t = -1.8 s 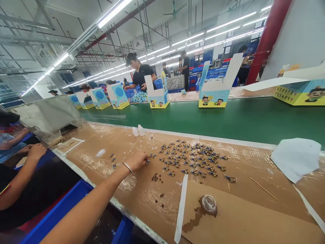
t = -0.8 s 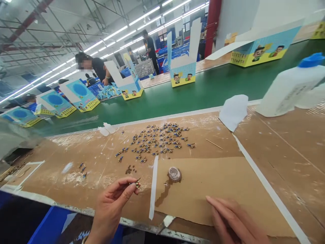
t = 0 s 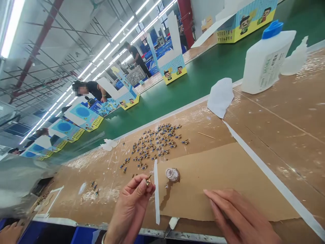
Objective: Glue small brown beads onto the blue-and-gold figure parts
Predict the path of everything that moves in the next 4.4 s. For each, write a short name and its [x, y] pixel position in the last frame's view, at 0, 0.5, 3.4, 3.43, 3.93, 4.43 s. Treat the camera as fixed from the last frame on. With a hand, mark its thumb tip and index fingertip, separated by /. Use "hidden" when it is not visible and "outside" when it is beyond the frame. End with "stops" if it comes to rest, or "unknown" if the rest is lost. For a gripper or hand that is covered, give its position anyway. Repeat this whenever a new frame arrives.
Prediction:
blue-and-gold figure part: [148, 181] [139, 201] [136, 191] [138, 190] [167, 171] [169, 169]
left hand: [146, 181]/[146, 178] [136, 204]/[135, 204] [132, 193]/[132, 188] [136, 193]/[135, 187] [167, 172]/[168, 174] [169, 170]/[170, 172]
right hand: [218, 208]/[208, 194] [213, 209]/[205, 193] [214, 210]/[202, 197] [214, 209]/[203, 197] [215, 203]/[205, 192] [216, 203]/[207, 192]

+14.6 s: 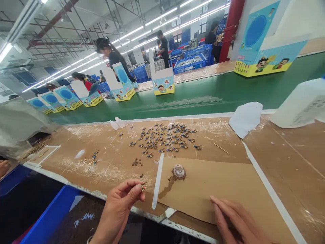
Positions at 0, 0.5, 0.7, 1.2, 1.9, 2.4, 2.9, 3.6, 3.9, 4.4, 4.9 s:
blue-and-gold figure part: [143, 187] [178, 167] [178, 165] [169, 163] [164, 161] [167, 164] [166, 168] [163, 167] [156, 171] [178, 165] [181, 164]
left hand: [141, 186]/[142, 185] [178, 170]/[179, 170] [178, 164]/[176, 164] [168, 161]/[166, 163] [162, 160]/[162, 160] [169, 165]/[162, 160] [164, 166]/[162, 164] [163, 165]/[161, 164] [154, 170]/[148, 167] [177, 165]/[177, 168] [180, 165]/[180, 167]
right hand: [217, 215]/[213, 199] [223, 209]/[218, 197] [225, 210]/[220, 198] [226, 211]/[219, 198] [222, 211]/[219, 197] [225, 209]/[219, 197] [226, 212]/[218, 198] [227, 211]/[220, 198] [227, 215]/[219, 199] [226, 209]/[219, 198] [226, 209]/[221, 198]

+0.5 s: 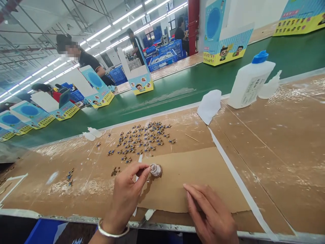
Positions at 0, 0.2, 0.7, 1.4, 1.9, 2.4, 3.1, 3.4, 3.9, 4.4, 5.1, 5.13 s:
blue-and-gold figure part: [150, 167] [149, 166] [139, 166] [136, 165] [136, 168] [135, 172] [130, 172] [127, 178] [150, 165] [154, 163] stops
left hand: [150, 170]/[152, 170] [149, 165]/[148, 164] [138, 164]/[137, 167] [135, 164]/[134, 164] [136, 170]/[132, 165] [132, 171]/[132, 169] [129, 171]/[129, 170] [122, 178]/[120, 175] [149, 166]/[150, 168] [153, 164]/[154, 166] stops

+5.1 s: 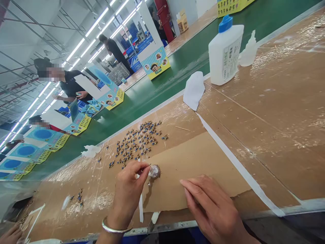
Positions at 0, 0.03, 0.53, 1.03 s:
blue-and-gold figure part: [150, 167] [150, 167] [118, 201] [121, 211]
left hand: [149, 167]/[151, 169] [149, 167]/[150, 169] [118, 200]/[116, 200] [118, 211]/[117, 210]

